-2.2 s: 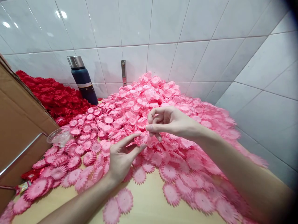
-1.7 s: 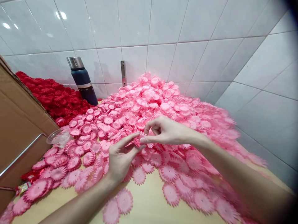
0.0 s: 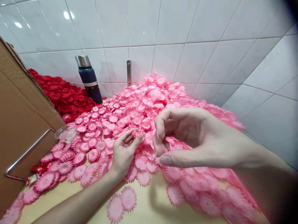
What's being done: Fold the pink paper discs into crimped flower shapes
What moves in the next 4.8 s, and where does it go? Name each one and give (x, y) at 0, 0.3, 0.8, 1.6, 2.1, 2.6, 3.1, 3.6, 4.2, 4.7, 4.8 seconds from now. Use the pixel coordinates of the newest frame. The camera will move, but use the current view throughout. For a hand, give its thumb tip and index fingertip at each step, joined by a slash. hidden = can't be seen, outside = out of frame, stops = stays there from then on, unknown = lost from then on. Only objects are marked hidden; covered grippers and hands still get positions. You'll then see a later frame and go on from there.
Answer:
pink crimped paper disc: (137, 134) (138, 134) (151, 143) (150, 145) (150, 140) (151, 145) (147, 142) (140, 131) (147, 142) (148, 141) (148, 139)
left hand: (146, 141)/(139, 132) (143, 138)/(138, 130) (151, 152)/(145, 133) (151, 155)/(149, 139) (149, 149)/(148, 140) (152, 154)/(150, 141) (149, 147)/(147, 139) (141, 135)/(133, 126) (153, 150)/(148, 137) (151, 149)/(147, 138) (150, 148)/(147, 138)
right hand: (161, 164)/(163, 143) (159, 155)/(163, 142) (157, 145)/(159, 130) (156, 147)/(160, 153) (158, 141)/(165, 145) (152, 147)/(160, 148) (152, 146)/(162, 146) (153, 136)/(165, 138) (151, 143)/(151, 150) (156, 140)/(154, 146) (157, 139)/(155, 145)

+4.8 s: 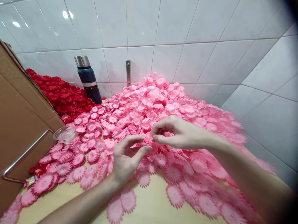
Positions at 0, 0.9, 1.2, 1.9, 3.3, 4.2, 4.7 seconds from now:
right hand: (156, 140)/(155, 145) (148, 144)/(147, 146) (148, 143)/(147, 144) (149, 144)/(147, 146) stops

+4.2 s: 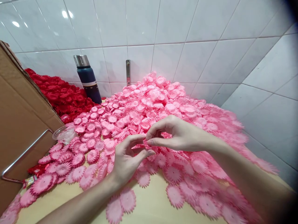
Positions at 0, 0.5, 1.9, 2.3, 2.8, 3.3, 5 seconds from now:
pink crimped paper disc: (146, 144) (146, 144) (146, 140) (146, 140) (146, 140) (146, 140) (140, 133)
left hand: (153, 152)/(148, 138) (153, 152)/(148, 138) (147, 146)/(145, 141) (148, 147)/(145, 141) (148, 147)/(146, 141) (148, 147)/(144, 145) (142, 136)/(134, 130)
right hand: (150, 144)/(147, 147) (150, 144)/(147, 147) (152, 139)/(149, 146) (152, 140)/(149, 147) (152, 141)/(148, 147) (156, 139)/(155, 146) (154, 133)/(170, 134)

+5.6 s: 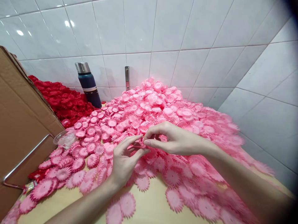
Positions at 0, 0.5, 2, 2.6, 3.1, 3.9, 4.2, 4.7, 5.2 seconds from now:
pink crimped paper disc: (143, 142) (145, 144) (146, 144) (143, 143) (135, 138) (146, 147) (147, 146) (146, 140) (143, 144)
left hand: (147, 149)/(144, 136) (148, 151)/(146, 137) (143, 140)/(143, 141) (139, 138)/(139, 141) (132, 134)/(128, 136) (153, 156)/(149, 140) (153, 155)/(148, 140) (146, 146)/(144, 137) (147, 148)/(145, 138)
right hand: (146, 144)/(145, 150) (149, 142)/(148, 149) (153, 146)/(159, 146) (152, 147)/(155, 151) (154, 146)/(166, 148) (149, 146)/(145, 151) (153, 144)/(150, 151) (154, 141)/(152, 147) (148, 149)/(148, 151)

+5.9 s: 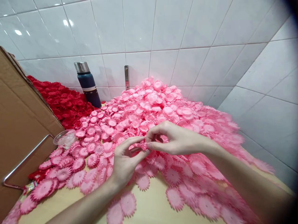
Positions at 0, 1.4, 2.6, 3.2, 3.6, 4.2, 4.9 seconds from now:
pink crimped paper disc: (145, 145) (146, 144) (147, 145) (143, 140) (147, 145) (155, 157) (157, 154)
left hand: (149, 149)/(146, 137) (139, 144)/(140, 144) (143, 147)/(146, 149) (140, 143)/(142, 147) (148, 149)/(152, 149) (157, 157)/(151, 155) (158, 158)/(159, 151)
right hand: (150, 146)/(147, 150) (158, 139)/(162, 143) (157, 143)/(159, 147) (170, 117)/(179, 123) (150, 149)/(155, 149) (188, 122)/(188, 128) (160, 159)/(156, 159)

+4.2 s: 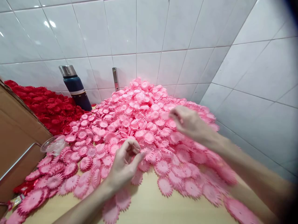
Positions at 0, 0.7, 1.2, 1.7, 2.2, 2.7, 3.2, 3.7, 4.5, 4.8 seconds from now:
pink crimped paper disc: (145, 152) (147, 150) (150, 156) (152, 155) (152, 156) (151, 156) (151, 156) (150, 155) (151, 155) (152, 157)
left hand: (146, 152)/(141, 151) (148, 153)/(149, 146) (153, 161)/(151, 152) (154, 163)/(151, 152) (154, 164)/(152, 153) (153, 160)/(152, 153) (152, 158)/(152, 153) (148, 155)/(147, 151) (143, 156)/(155, 154) (150, 156)/(150, 157)
right hand: (172, 118)/(172, 123) (149, 154)/(146, 154) (152, 160)/(150, 158) (154, 159)/(153, 161) (153, 159)/(152, 162) (152, 159)/(153, 164) (153, 161)/(153, 165) (154, 154)/(154, 160) (150, 158)/(152, 161) (150, 160)/(152, 165)

